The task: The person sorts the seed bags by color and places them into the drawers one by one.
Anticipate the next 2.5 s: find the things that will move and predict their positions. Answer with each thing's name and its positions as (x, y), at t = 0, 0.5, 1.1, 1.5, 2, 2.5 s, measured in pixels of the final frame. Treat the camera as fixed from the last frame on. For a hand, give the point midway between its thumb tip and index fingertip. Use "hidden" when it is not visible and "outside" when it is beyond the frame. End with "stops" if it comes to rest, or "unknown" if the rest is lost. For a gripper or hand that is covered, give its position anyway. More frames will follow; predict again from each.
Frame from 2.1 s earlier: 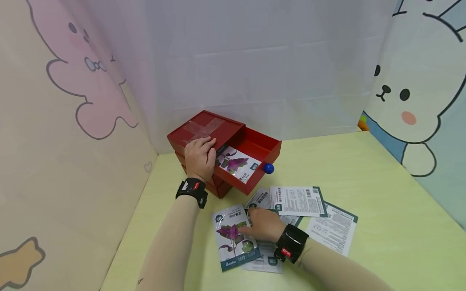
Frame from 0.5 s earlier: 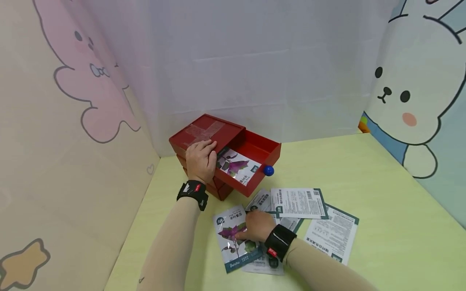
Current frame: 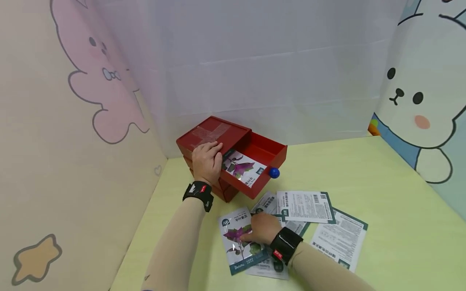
seed bag with purple leaf picture: (243, 240) (244, 241) (246, 235) (259, 228) (280, 209) (287, 203)
right hand: (248, 238) (248, 238) (250, 226) (263, 214) (290, 198) (298, 194)

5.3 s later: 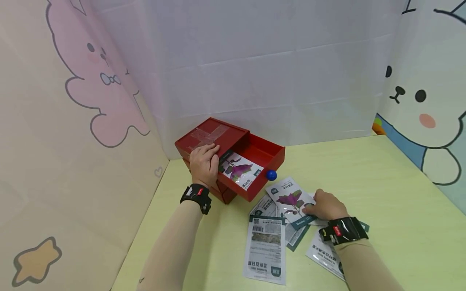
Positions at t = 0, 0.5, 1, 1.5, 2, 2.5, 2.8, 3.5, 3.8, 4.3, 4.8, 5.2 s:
seed bag with purple leaf picture: (292, 202) (292, 198) (295, 195) (295, 195) (296, 187) (304, 177) (306, 175) (309, 173) (307, 173) (307, 173) (305, 174) (308, 168)
right hand: (309, 207) (308, 195) (310, 189) (312, 187) (316, 181) (325, 173) (328, 172) stops

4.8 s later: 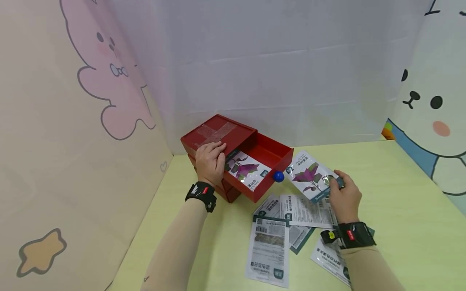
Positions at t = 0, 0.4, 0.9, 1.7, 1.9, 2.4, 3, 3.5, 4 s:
seed bag with purple leaf picture: (311, 176) (315, 171) (319, 168) (332, 148) (323, 146) (302, 144) (287, 153) (278, 162) (271, 165)
right hand: (335, 174) (337, 174) (340, 172) (358, 154) (351, 150) (324, 149) (308, 159) (297, 163) (289, 165)

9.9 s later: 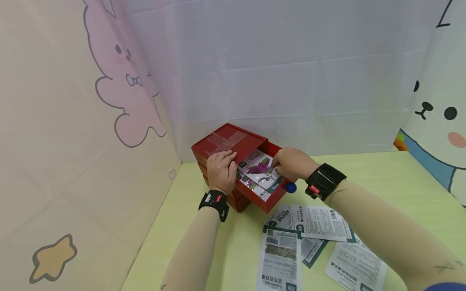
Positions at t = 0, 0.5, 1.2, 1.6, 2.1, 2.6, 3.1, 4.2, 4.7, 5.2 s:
red drawer with blue knob: (269, 175) (269, 175) (269, 175) (267, 176) (266, 176) (265, 174) (261, 171) (255, 168) (251, 166) (249, 165)
left hand: (234, 156) (232, 156) (227, 165) (227, 167) (227, 168) (228, 167) (227, 168) (227, 168) (229, 170) (232, 171)
right hand: (273, 168) (275, 164) (294, 182) (288, 187) (287, 188) (284, 185) (279, 181) (270, 175) (263, 171) (259, 169)

